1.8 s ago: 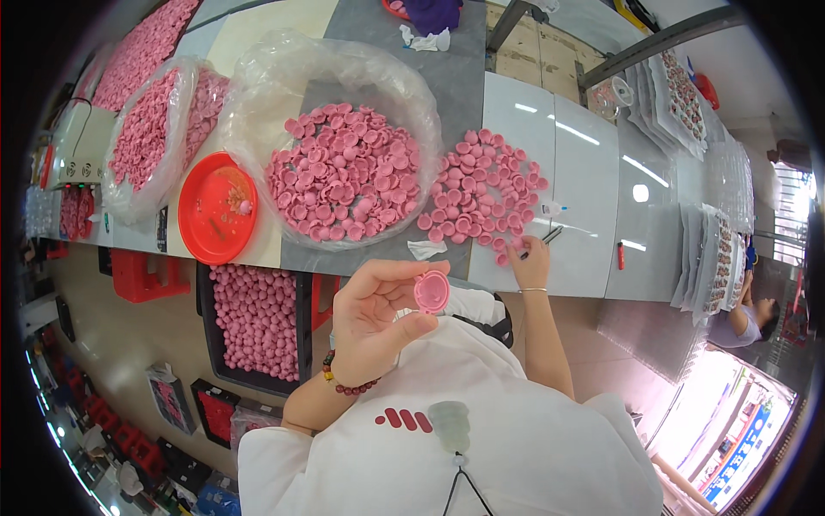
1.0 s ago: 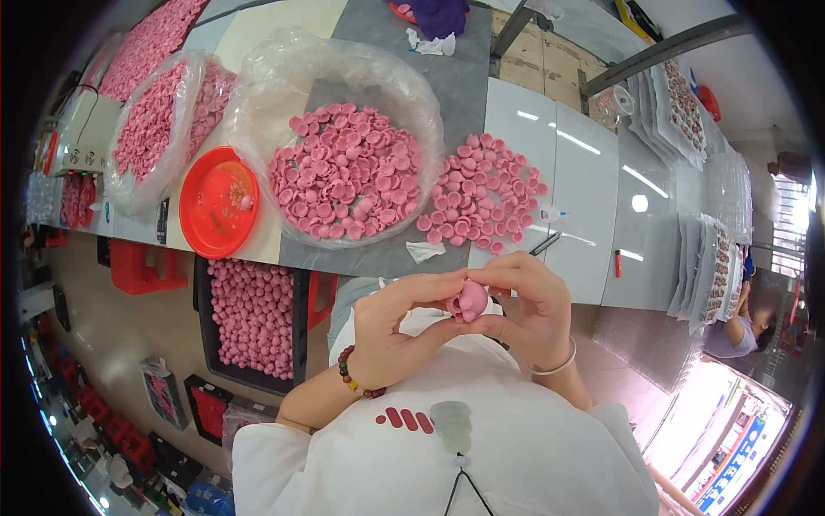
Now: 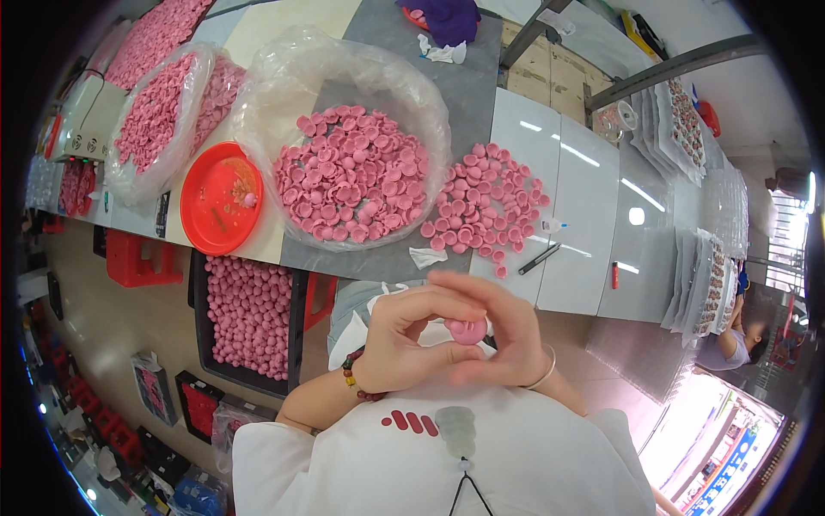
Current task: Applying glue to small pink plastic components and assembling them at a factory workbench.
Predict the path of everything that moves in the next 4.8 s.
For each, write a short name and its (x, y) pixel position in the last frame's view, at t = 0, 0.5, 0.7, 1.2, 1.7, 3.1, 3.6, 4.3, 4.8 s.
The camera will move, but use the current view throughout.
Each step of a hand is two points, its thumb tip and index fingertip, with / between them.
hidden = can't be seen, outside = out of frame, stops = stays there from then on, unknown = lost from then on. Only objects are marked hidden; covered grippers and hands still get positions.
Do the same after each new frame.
white glue bottle with blue nozzle: (550, 226) (550, 226) (550, 226) (550, 226) (551, 226) (589, 341) (562, 357) (560, 343) (557, 343)
pink plastic half-shell with ears: (464, 326) (458, 310) (451, 325) (348, 226) hidden (234, 196) stops
pink plastic domed half-shell: (469, 334) (460, 319) (454, 330) (352, 227) hidden (234, 196) stops
pink plastic half-shell with ears: hidden hidden hidden hidden hidden (444, 306) (455, 320) (456, 319) (445, 312)
left hand: (470, 354)/(472, 314) (468, 343)/(467, 300) (440, 326)/(472, 321) (356, 233)/(344, 217) (259, 212)/(244, 209) (438, 308)/(461, 274) (454, 357)/(452, 295) (461, 359)/(446, 293) (456, 349)/(436, 292)
right hand: (455, 377)/(457, 276) (436, 362)/(437, 275) (445, 343)/(441, 304) (489, 257)/(511, 226) (548, 220)/(553, 226) (604, 382)/(572, 304) (543, 396)/(523, 324) (528, 371)/(521, 310) (528, 361)/(522, 315)

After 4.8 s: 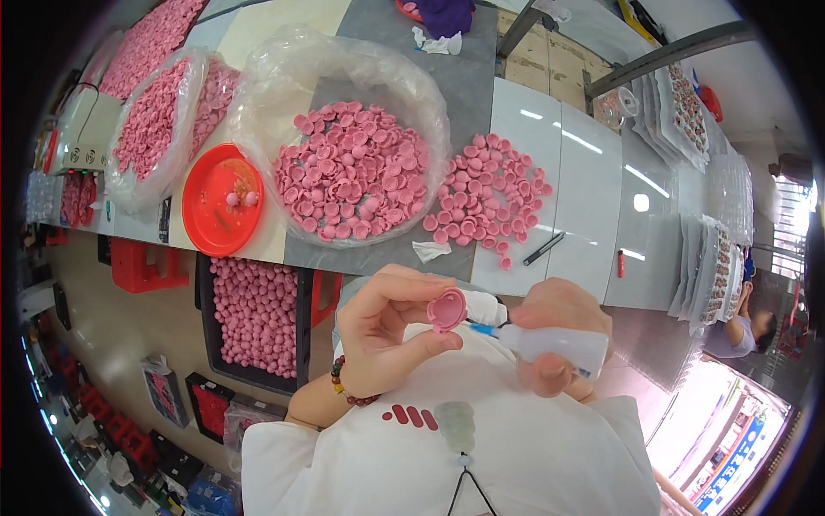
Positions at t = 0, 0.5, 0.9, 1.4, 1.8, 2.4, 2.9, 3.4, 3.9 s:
white glue bottle with blue nozzle: (554, 346) (593, 188) (564, 214) stops
pink plastic half-shell with ears: (446, 310) (435, 301) (427, 284) (421, 268) (428, 276) (466, 305) (470, 306) (464, 307) (466, 315)
pink plastic domed half-shell: hidden hidden hidden (523, 237) (521, 239) (489, 305) (483, 304) (472, 305) (470, 320)
left hand: (458, 346)/(436, 289) (450, 330)/(429, 288) (438, 322)/(415, 263) (419, 294)/(408, 240) (424, 305)/(419, 254) (464, 336)/(460, 287) (464, 329)/(466, 286) (470, 330)/(471, 279) (468, 340)/(472, 302)
right hand: (529, 359)/(523, 312) (588, 196)/(606, 182) (558, 213)/(573, 210) (514, 244)/(524, 232) (522, 239)/(526, 232) (481, 323)/(487, 280) (476, 330)/(485, 282) (477, 321)/(478, 299) (450, 354)/(453, 276)

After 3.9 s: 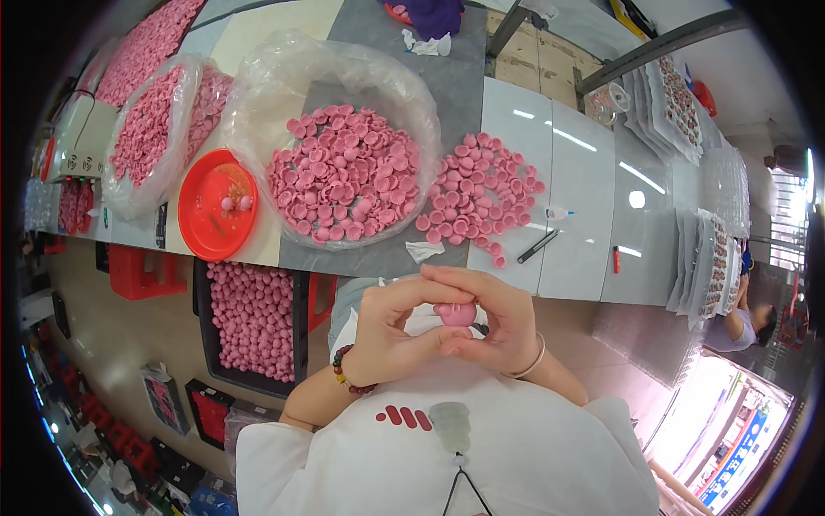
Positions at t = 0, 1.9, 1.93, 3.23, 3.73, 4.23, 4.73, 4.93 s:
white glue bottle with blue nozzle: (557, 213) (557, 213) (557, 213) (545, 193) (546, 194) (512, 241) (511, 250) (507, 242)
pink plastic half-shell with ears: (454, 310) (414, 324) (404, 323) (209, 245) stops
pink plastic domed half-shell: (458, 315) (427, 315) (417, 317) (209, 245) stops
pink plastic half-shell with ears: hidden hidden hidden hidden (389, 200) (464, 246) (469, 250) (454, 246)
left hand: (458, 337)/(461, 298) (436, 293)/(451, 285) (424, 284)/(437, 274) (357, 181)/(349, 165) (380, 199)/(386, 186) (462, 266)/(464, 257) (450, 256)/(462, 223) (446, 261)/(453, 221)
right hand: (441, 351)/(441, 272) (447, 249)/(457, 271) (458, 237)/(465, 264) (543, 200)/(554, 195) (544, 198)/(553, 194) (525, 248)/(500, 229) (520, 263)/(497, 229) (522, 258)/(498, 210)

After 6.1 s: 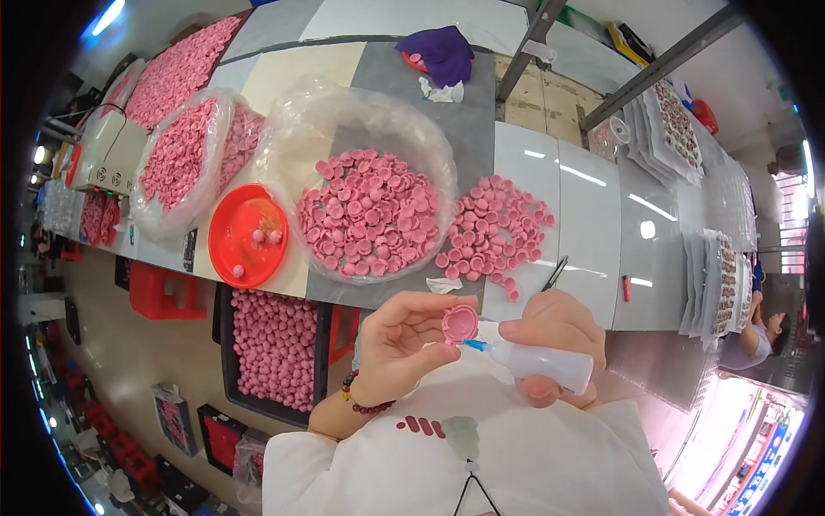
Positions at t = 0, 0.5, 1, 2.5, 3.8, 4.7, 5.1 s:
white glue bottle with blue nozzle: (541, 364) (538, 349) (548, 350) (568, 248) stops
pink plastic half-shell with ears: (460, 324) (461, 323) (447, 317) (427, 289) (471, 317) (461, 316) (472, 322)
pink plastic domed half-shell: hidden hidden hidden (535, 263) (483, 316) (465, 323) (475, 326)
left hand: (454, 353)/(448, 297) (453, 351)/(448, 297) (447, 347)/(432, 295) (422, 304)/(417, 263) (475, 341)/(473, 295) (462, 335)/(471, 303) (443, 306)/(492, 311)
right hand: (517, 385)/(511, 330) (533, 378)/(511, 311) (530, 356)/(521, 314) (530, 267)/(536, 256) (481, 325)/(487, 307) (452, 353)/(451, 285) (465, 353)/(466, 308)

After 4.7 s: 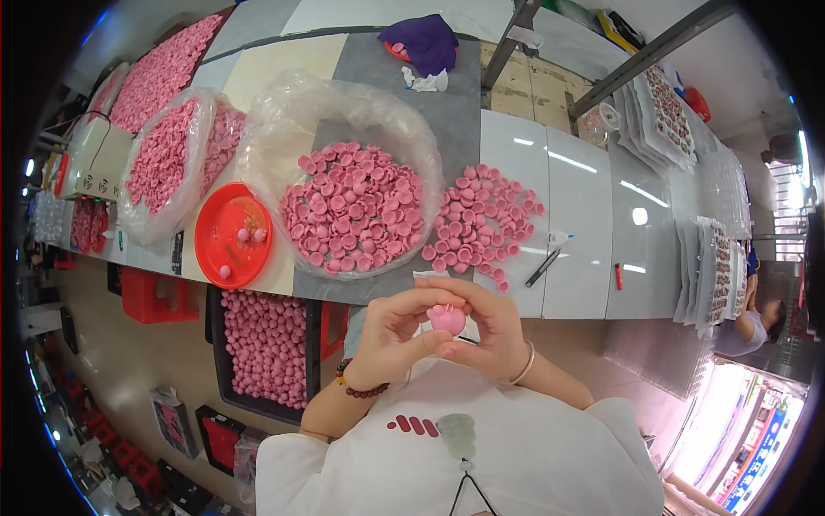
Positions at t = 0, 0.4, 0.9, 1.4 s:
pink plastic half-shell with ears: (445, 316) (456, 322) (323, 234) hidden
pink plastic domed half-shell: (449, 322) (460, 325) (325, 235) hidden
left hand: (446, 335)/(455, 301) (425, 306)/(479, 308) (326, 241)/(320, 233) (269, 216)/(264, 210)
right hand: (436, 354)/(433, 283) (450, 354)/(450, 308) (454, 312)/(454, 257) (461, 298)/(453, 278)

